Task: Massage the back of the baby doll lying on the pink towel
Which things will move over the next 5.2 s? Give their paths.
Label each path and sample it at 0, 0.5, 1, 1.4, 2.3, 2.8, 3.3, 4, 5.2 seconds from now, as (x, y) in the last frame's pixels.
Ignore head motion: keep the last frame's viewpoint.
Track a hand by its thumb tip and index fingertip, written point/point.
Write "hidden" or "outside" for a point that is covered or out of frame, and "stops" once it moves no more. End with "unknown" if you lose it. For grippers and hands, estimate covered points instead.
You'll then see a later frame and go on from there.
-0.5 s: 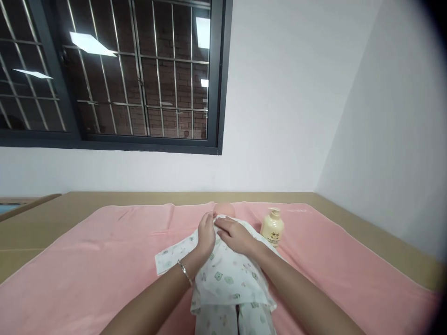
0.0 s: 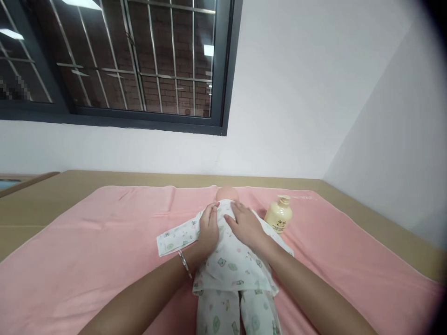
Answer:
left hand: (215, 207)/(222, 205) (218, 210)/(223, 206) (227, 218)/(226, 205) (226, 216)/(225, 206) (226, 219)/(224, 207) (226, 220)/(230, 214) (226, 219)/(231, 209) (228, 220)/(231, 210) (227, 219)/(227, 207)

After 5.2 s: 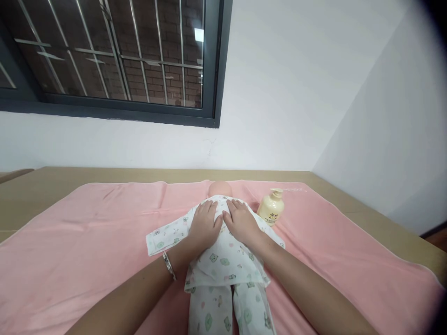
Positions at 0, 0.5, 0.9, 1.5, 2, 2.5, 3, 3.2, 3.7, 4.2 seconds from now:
left hand: (218, 215)/(219, 203) (218, 215)/(219, 204) (219, 215)/(218, 204) (218, 215)/(218, 203) (217, 217)/(220, 211) (220, 217)/(221, 213) (219, 217)/(223, 209) (218, 216)/(219, 206) stops
right hand: (225, 211)/(226, 201) (225, 211)/(226, 201) (225, 211)/(225, 203) (225, 212)/(224, 201) (226, 215)/(225, 209) (228, 220)/(226, 210) (226, 215)/(225, 207) stops

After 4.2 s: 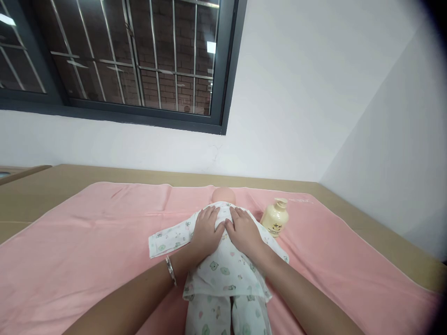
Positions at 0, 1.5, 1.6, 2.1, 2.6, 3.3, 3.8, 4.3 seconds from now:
left hand: (221, 220)/(221, 209) (222, 222)/(225, 212) (222, 223)/(225, 215) (221, 222)/(225, 211) (220, 222)/(220, 213) (219, 221)/(220, 209) (212, 218)/(215, 208) (210, 218)/(213, 207)
right hand: (228, 219)/(230, 207) (229, 218)/(228, 207) (229, 220)/(229, 210) (229, 217)/(227, 207) (227, 219)/(232, 210) (226, 218)/(230, 207) (228, 220)/(225, 207) (225, 224)/(221, 211)

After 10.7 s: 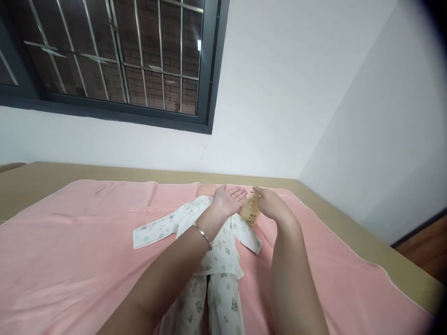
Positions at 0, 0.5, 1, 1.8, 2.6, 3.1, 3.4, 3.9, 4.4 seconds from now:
baby doll in white patterned pajamas: (213, 247) (213, 247) (213, 247) (213, 247) (213, 247) (213, 247) (213, 247) (198, 249) (202, 247)
left hand: (228, 186)/(240, 188) (235, 201)/(250, 208) (203, 190)/(227, 191) unknown
right hand: (261, 199)/(252, 187) (256, 198)/(251, 191) (225, 190)/(222, 176) (223, 203)/(222, 186) (215, 204)/(218, 186) (186, 224)/(193, 196) (223, 197)/(218, 177) (191, 208)/(182, 197) (192, 225)/(195, 209)

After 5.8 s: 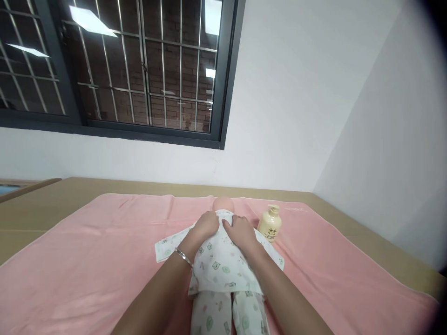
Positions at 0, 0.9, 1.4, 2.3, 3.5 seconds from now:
right hand: (225, 220)/(231, 223) (227, 222)/(228, 220) (228, 223)/(227, 218) (229, 230)/(231, 230) (228, 226)/(230, 216)

